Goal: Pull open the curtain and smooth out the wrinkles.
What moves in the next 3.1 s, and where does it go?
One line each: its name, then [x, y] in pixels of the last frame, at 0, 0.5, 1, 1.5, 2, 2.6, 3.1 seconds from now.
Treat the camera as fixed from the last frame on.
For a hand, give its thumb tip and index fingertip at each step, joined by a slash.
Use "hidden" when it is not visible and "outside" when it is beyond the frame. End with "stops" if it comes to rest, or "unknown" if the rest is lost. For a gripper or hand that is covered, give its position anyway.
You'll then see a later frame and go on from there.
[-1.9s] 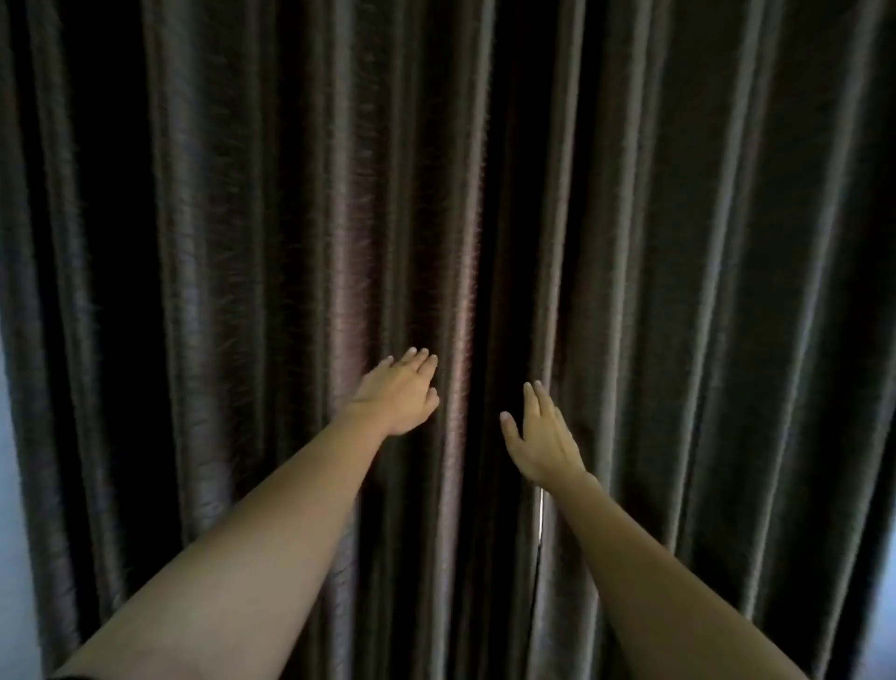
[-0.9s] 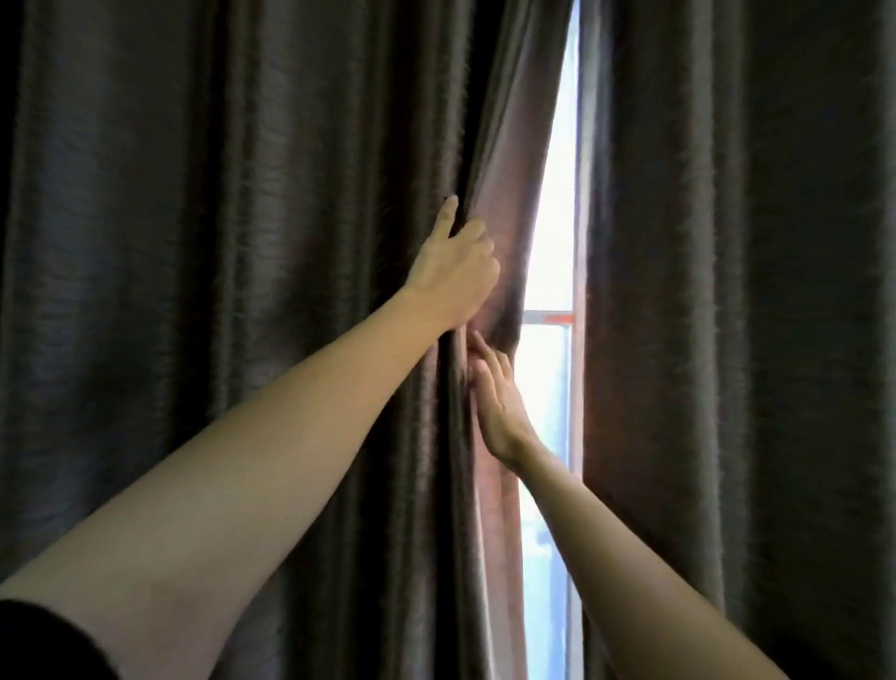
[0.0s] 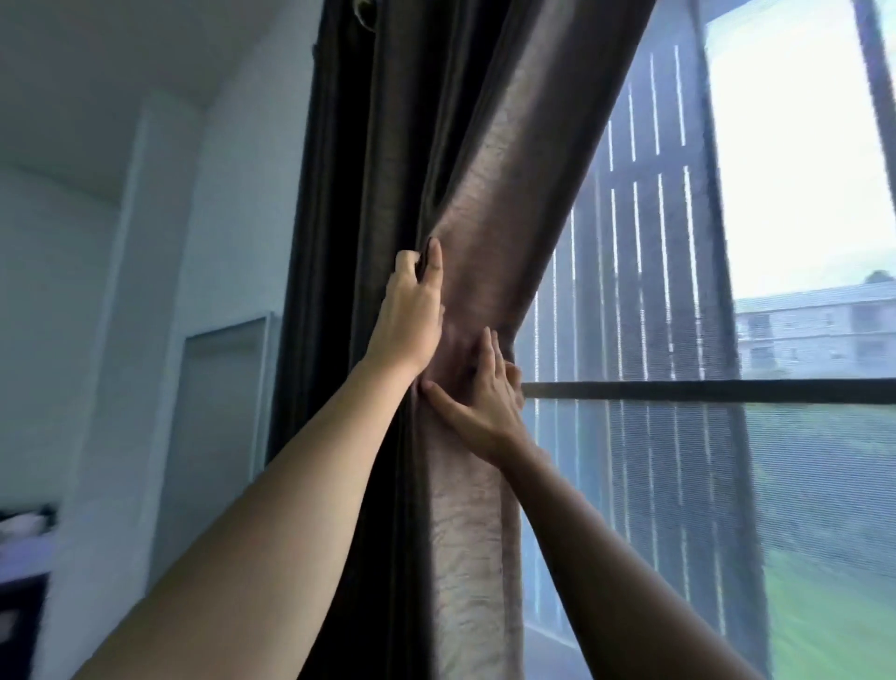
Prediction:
brown curtain panel: [427, 315] [371, 326] [368, 348] [312, 334] [330, 352] [314, 364] [359, 353]
left hand: [434, 285]/[427, 238] [342, 331]/[324, 272] [345, 350]/[282, 311] [279, 355]/[263, 371] [284, 395]/[284, 398] [261, 398]/[254, 393] [311, 369]/[304, 329]
right hand: [421, 382]/[485, 324] [323, 393]/[376, 342] [346, 379]/[382, 345] [310, 367]/[321, 344] [305, 331]/[338, 299] [277, 330]/[314, 293] [360, 323]/[376, 279]

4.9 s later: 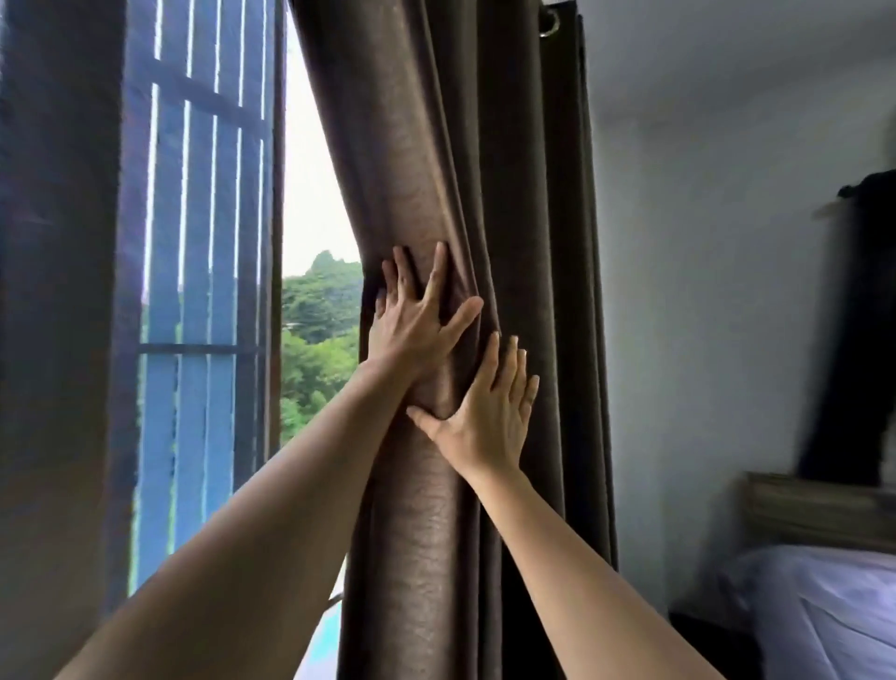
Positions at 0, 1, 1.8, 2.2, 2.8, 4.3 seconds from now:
brown curtain panel: [469, 336] [575, 343] [600, 344] [602, 343] [614, 368] [564, 452]
left hand: [474, 297]/[435, 237] [607, 330]/[581, 292] [624, 318]/[603, 288] [623, 316]/[601, 288] [629, 346]/[589, 314] [556, 488]/[569, 475]
right hand: [405, 404]/[499, 331] [564, 375]/[616, 340] [595, 353]/[632, 325] [599, 352]/[632, 320] [633, 408]/[609, 383] [592, 481]/[553, 454]

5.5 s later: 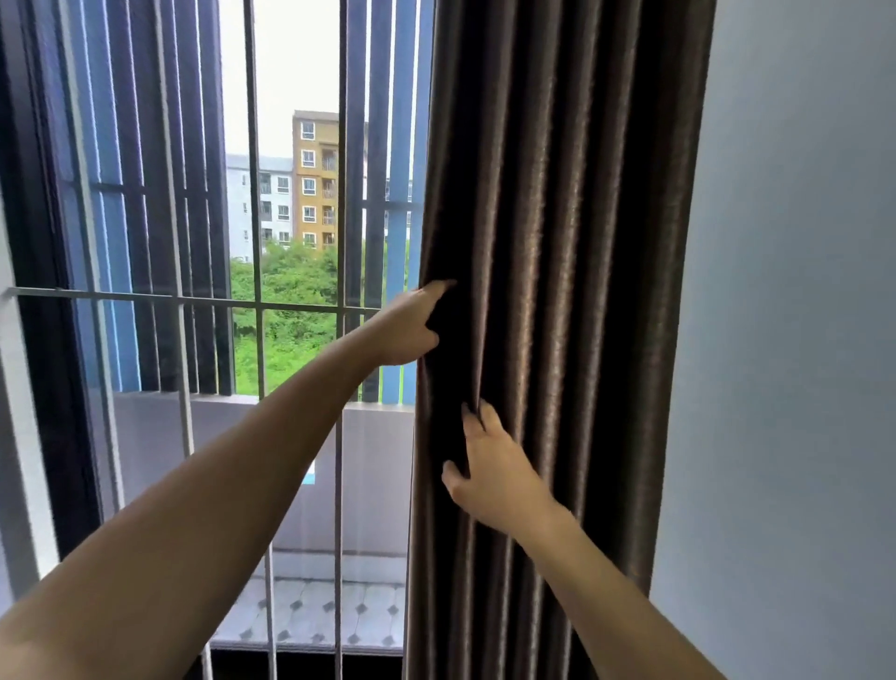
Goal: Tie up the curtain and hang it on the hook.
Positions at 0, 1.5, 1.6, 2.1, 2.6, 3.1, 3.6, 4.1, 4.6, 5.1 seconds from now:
brown curtain panel: [546, 336] [536, 369] [539, 367] [543, 369] [542, 352] [552, 373] [557, 377] [557, 375] [563, 382] [546, 376]
left hand: [430, 332]/[452, 279] [451, 332]/[466, 342] [457, 331]/[465, 344] [500, 334]/[486, 349] [477, 337]/[477, 353] [488, 336]/[482, 350] [515, 346]/[496, 347] [503, 345]/[493, 348] [520, 340]/[514, 347] [510, 355]/[500, 346]
right hand: [442, 461]/[460, 398] [462, 522]/[446, 448] [456, 523]/[441, 445] [427, 519]/[436, 445] [500, 408]/[518, 361] [470, 516]/[474, 451] [474, 514]/[464, 459] [526, 438]/[518, 394] [490, 510]/[481, 462] [562, 455]/[560, 425]

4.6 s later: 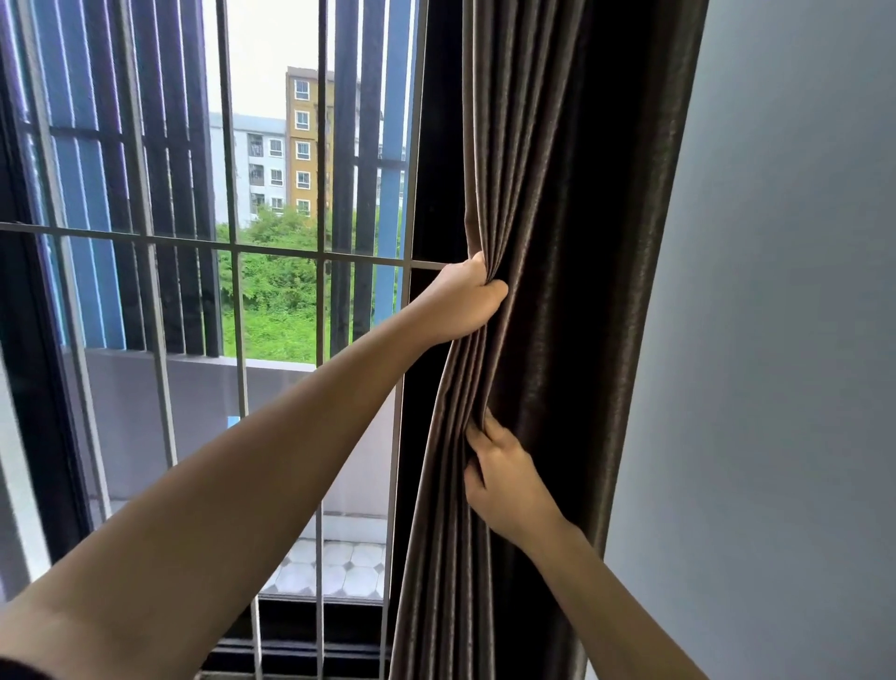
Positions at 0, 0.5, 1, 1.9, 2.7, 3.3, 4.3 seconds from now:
brown curtain panel: [546, 329] [529, 321] [510, 317] [504, 324] [509, 277] [511, 278] [493, 297]
left hand: [503, 283]/[497, 292] [492, 298]/[482, 290] [497, 299]/[496, 290] [490, 292]/[489, 294] [480, 295]/[511, 285] [478, 282]/[475, 275] [478, 291]/[489, 305]
right hand: [466, 457]/[460, 411] [540, 400]/[540, 370] [534, 427]/[517, 366] [502, 369]/[500, 340] [567, 240]/[499, 254] [553, 240]/[498, 256] [510, 310]/[472, 305]

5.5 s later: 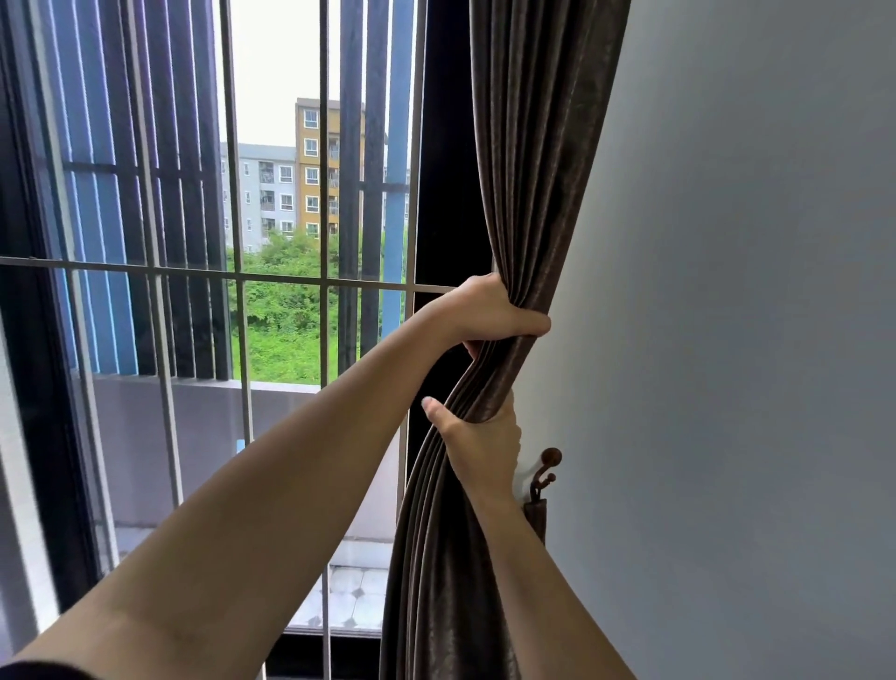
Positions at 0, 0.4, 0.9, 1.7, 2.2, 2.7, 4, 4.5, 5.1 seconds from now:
brown curtain panel: [504, 351] [569, 379] [673, 401] [641, 406] [512, 403] [506, 398] [522, 398] stops
brown fabric tieback: [535, 522] [535, 522] [535, 522] [506, 532] [427, 512] [485, 610] [578, 670] [608, 669] [607, 659]
left hand: [542, 326]/[527, 318] [465, 308]/[492, 326] [531, 510]/[522, 524] [480, 500]/[460, 511] [437, 480]/[408, 480] [517, 482]/[511, 496] [517, 511]/[551, 507] [507, 510]/[525, 495] [567, 518]/[567, 516]
right hand: [429, 402]/[474, 374] [535, 426]/[554, 392] [635, 425]/[648, 403] [604, 431]/[609, 420] [482, 421]/[496, 394] [465, 377]/[498, 345] [491, 360]/[512, 349] [495, 361]/[515, 348] [488, 359]/[508, 347]

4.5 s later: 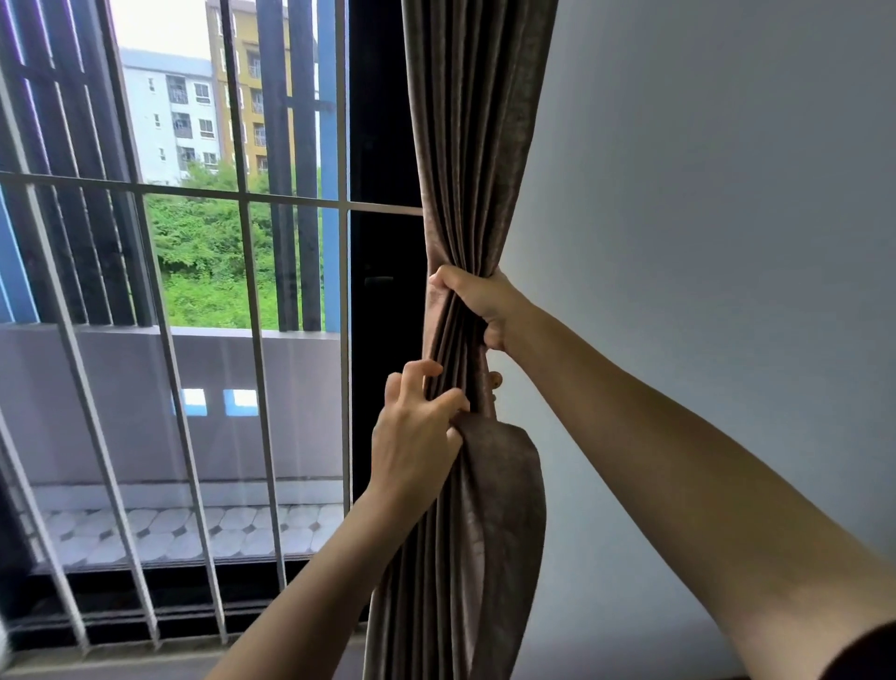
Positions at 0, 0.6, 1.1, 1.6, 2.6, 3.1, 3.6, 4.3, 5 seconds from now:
brown fabric tieback: [507, 484] [513, 489] [529, 433] [493, 428] [444, 431] [440, 436] [436, 438] [439, 438] [433, 429]
left hand: [447, 423]/[464, 408] [503, 425]/[504, 425] [493, 403]/[435, 376] [465, 373]/[402, 346] [434, 415]/[435, 367] [427, 398]/[436, 370] [418, 398]/[391, 395] [414, 396]/[438, 369] [415, 388]/[411, 381]
right hand: [435, 279]/[456, 269] [427, 278]/[449, 268] [424, 278]/[443, 271] [428, 313]/[438, 275] [454, 366]/[428, 379] [415, 409]/[426, 376] [414, 403]/[432, 370] [422, 410]/[437, 370] [420, 407]/[433, 363]

